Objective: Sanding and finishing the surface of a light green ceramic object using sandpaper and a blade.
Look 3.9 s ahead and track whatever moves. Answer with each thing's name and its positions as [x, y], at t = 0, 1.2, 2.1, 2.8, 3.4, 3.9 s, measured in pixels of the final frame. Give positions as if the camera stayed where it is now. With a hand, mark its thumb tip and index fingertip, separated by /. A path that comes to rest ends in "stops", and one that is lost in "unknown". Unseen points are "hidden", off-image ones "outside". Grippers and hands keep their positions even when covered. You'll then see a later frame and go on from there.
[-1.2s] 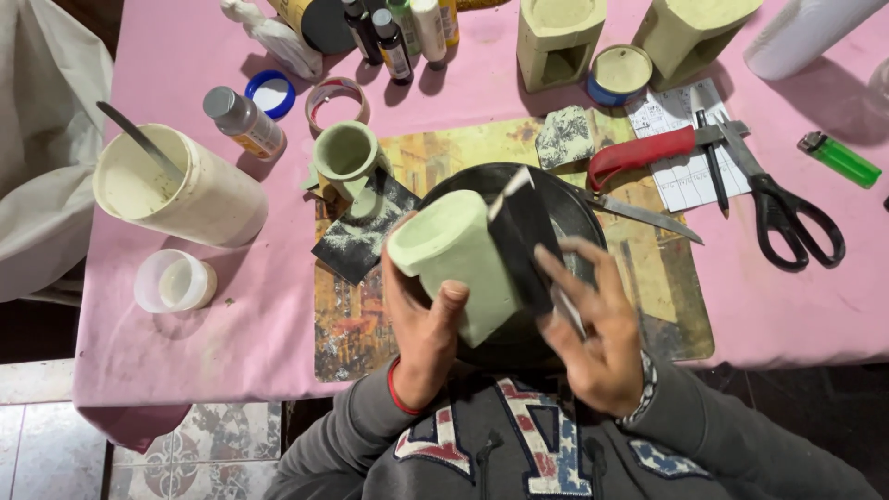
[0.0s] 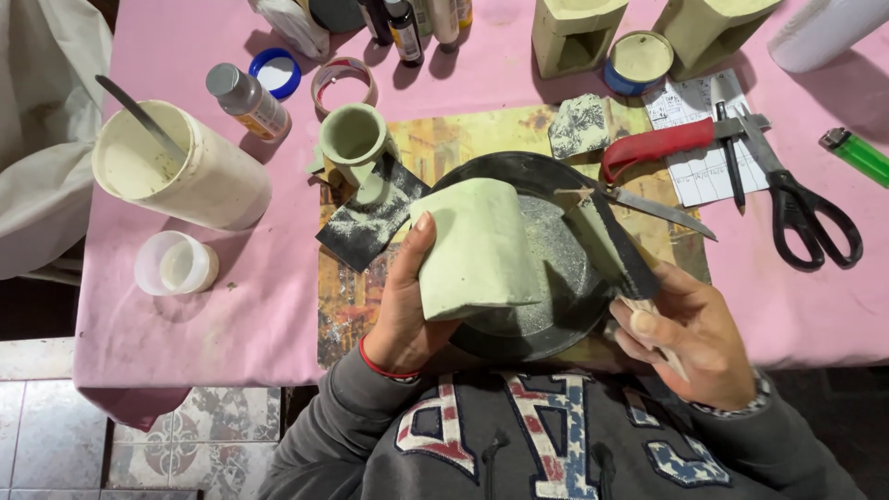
light green square ceramic piece: [472, 250] [462, 261] [471, 248] [471, 249] [451, 233] [452, 245]
black sandpaper wrapped around a flat tool: [611, 250] [515, 229] [527, 212] [523, 207] [523, 248] [503, 230]
left hand: [424, 219]/[475, 208] [435, 203]/[483, 205] [438, 205]/[485, 209] [435, 207]/[482, 207] [423, 203]/[472, 204] [423, 206]/[465, 202]
right hand: [639, 316]/[617, 268] [548, 303]/[531, 242] [555, 300]/[539, 235] [555, 293]/[539, 228] [557, 323]/[537, 266] [545, 302]/[527, 243]

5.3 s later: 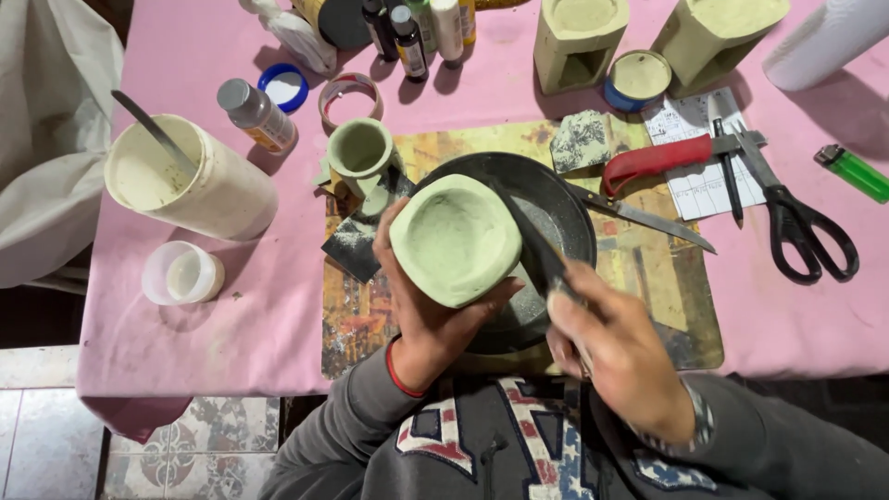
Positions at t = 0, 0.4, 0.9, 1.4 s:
light green square ceramic piece: [456, 240] [461, 240] [437, 240] [456, 256]
black sandpaper wrapped around a flat tool: [535, 243] [529, 222] [528, 252] [533, 241]
left hand: [514, 289]/[400, 205] [512, 265]/[400, 213] [497, 253]/[381, 218] [506, 281]/[395, 219]
right hand: [559, 301]/[533, 266] [549, 293]/[527, 279] [558, 306]/[530, 287] [573, 301]/[538, 276]

